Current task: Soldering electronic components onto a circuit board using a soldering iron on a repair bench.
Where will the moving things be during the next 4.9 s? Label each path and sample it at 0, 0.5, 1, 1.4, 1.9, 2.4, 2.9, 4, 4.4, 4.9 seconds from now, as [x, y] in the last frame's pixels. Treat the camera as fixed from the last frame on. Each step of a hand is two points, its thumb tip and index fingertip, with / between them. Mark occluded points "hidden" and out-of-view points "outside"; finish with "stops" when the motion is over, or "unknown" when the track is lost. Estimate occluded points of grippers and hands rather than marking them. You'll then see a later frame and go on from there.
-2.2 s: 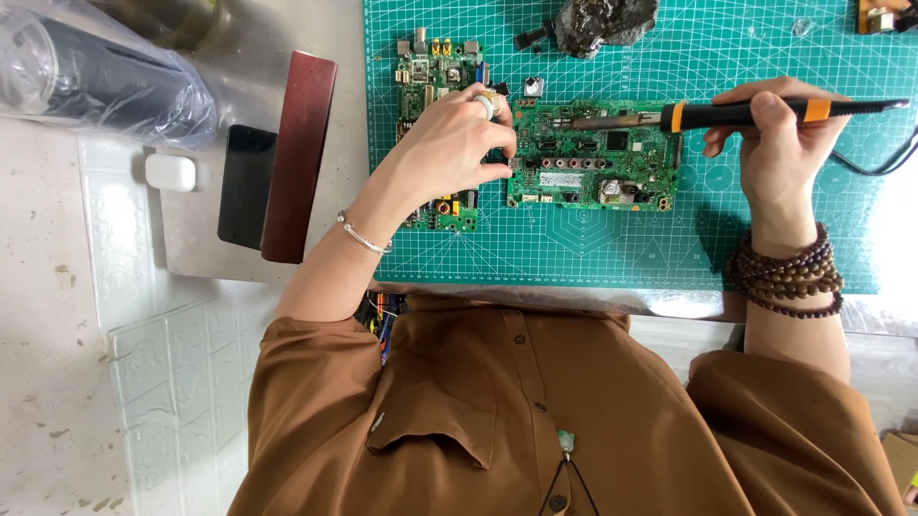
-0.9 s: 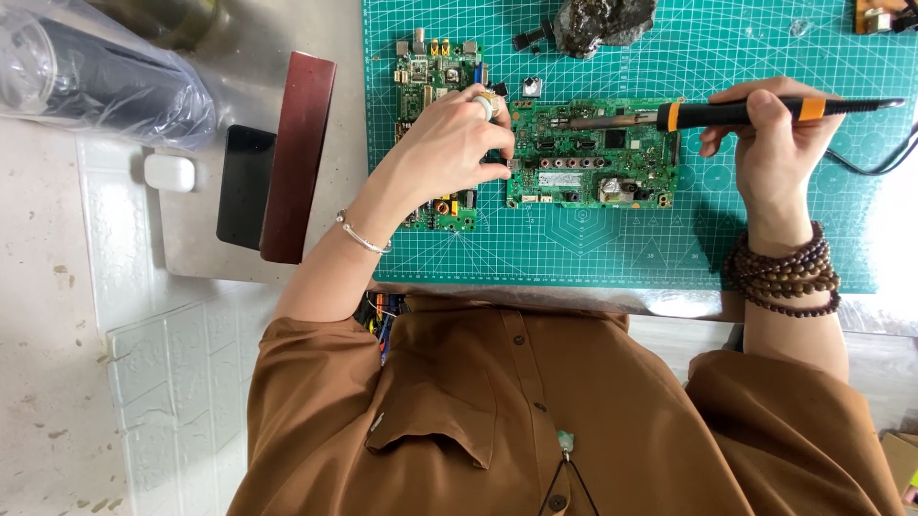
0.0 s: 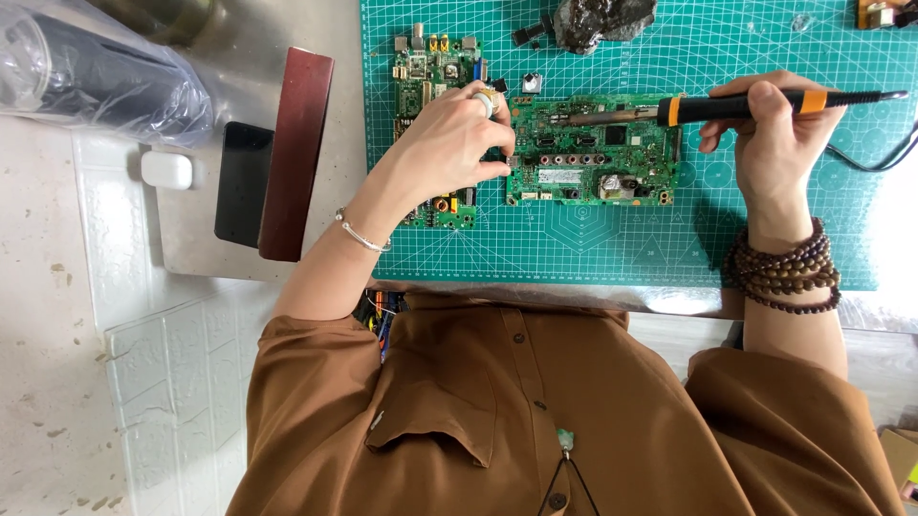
right hand: [752, 82]/[718, 98] [752, 80]/[723, 102] [759, 80]/[726, 103] [748, 83]/[717, 101] [754, 85]/[722, 102] [752, 82]/[721, 103] [754, 80]/[727, 105] [752, 80]/[720, 104] [752, 75]/[718, 101] [768, 71]/[735, 97]

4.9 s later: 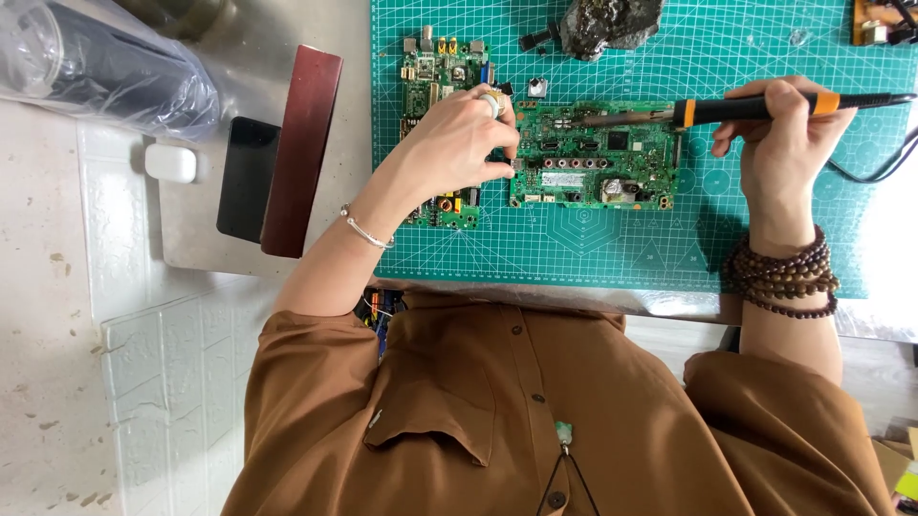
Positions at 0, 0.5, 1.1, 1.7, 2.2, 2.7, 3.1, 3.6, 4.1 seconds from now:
black and orange soldering iron: [726, 109] [739, 113] [745, 107] [738, 106] [746, 101] [755, 96] [795, 81] [796, 55] [780, 48]
left hand: [511, 175]/[506, 158] [508, 141]/[501, 132] [471, 75]/[442, 95] [500, 119]/[493, 110] [492, 103]/[489, 93] [496, 109]/[498, 100] [494, 105]/[491, 93] stops
right hand: [769, 80]/[735, 105] [781, 86]/[749, 114] [793, 70]/[745, 98] [785, 74]/[738, 100] [797, 65]/[747, 92] [813, 57]/[766, 87] [869, 46]/[815, 73] [843, 42]/[787, 54] [824, 40]/[746, 60]

